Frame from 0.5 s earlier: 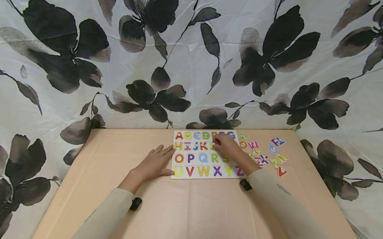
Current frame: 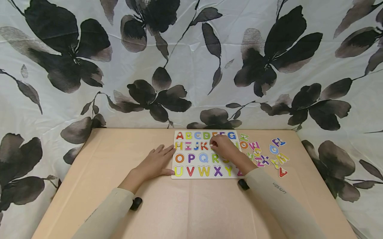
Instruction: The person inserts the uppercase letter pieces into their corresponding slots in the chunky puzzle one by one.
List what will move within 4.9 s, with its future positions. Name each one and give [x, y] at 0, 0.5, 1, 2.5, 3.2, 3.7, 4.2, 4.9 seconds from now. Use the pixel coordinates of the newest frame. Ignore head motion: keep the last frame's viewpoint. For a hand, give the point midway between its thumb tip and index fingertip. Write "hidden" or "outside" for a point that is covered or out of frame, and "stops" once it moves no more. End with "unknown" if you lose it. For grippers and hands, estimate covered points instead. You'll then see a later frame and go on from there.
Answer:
pink letter M piece: [254, 146] [254, 146] [254, 146] [252, 144] [249, 141] [235, 143] [223, 143] [222, 145]
right hand: [209, 147] [210, 147] [218, 145] [253, 145] [249, 140] [235, 141] [224, 142] [221, 146]

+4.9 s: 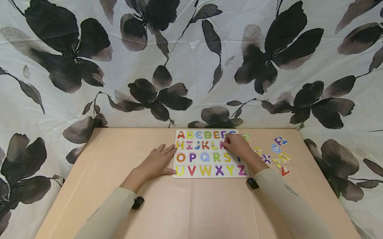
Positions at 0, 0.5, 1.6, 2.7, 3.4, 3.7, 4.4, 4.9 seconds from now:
green letter N piece: [247, 137] [247, 137] [247, 137] [245, 136] [238, 142] [236, 143] stops
right hand: [223, 145] [230, 142] [259, 145] [246, 136] [239, 141] [236, 143] stops

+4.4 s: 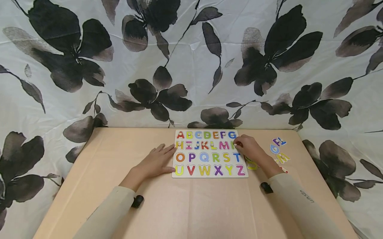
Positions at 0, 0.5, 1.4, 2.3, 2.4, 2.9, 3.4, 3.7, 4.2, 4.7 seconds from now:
orange letter O piece: [244, 145] [244, 145] [244, 145] [244, 142] [243, 143] [221, 147] [199, 147] [187, 152] [181, 155] [180, 156]
right hand: [234, 146] [237, 145] [249, 145] [243, 143] [241, 143] [219, 147] [196, 148] [185, 152] [178, 156] [179, 156]

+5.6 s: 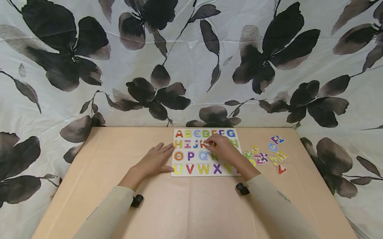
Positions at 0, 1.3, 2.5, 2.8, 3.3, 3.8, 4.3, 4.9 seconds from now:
purple letter P piece: [275, 139] [274, 139] [267, 139] [257, 141] [235, 143] [211, 147] [194, 152] [190, 156]
right hand: [206, 147] [275, 139] [268, 138] [258, 141] [236, 145] [211, 147] [193, 153] [188, 156]

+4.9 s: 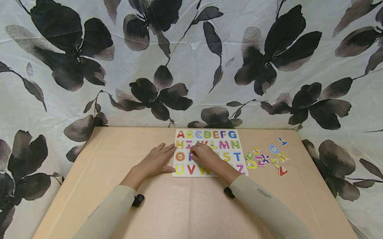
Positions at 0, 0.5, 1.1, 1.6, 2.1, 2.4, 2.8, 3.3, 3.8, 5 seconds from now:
light blue letter Q piece: [274, 149] [274, 149] [274, 149] [274, 149] [273, 149] [273, 150] [272, 148] [258, 145] [245, 145] [205, 156]
right hand: [190, 156] [191, 154] [224, 143] [261, 141] [273, 148] [274, 150] [273, 149] [259, 146] [245, 146] [205, 157]

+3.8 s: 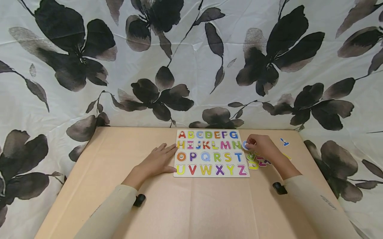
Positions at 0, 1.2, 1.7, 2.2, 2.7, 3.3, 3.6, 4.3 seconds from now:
light blue letter Q piece: [246, 145] [206, 156] stops
green letter R piece: [251, 157] [251, 157] [251, 157] [251, 157] [251, 157] [251, 157] [250, 159] [243, 156]
right hand: [246, 147] [206, 158] [203, 159] [202, 158] [218, 153] [246, 155] [249, 159] [243, 156]

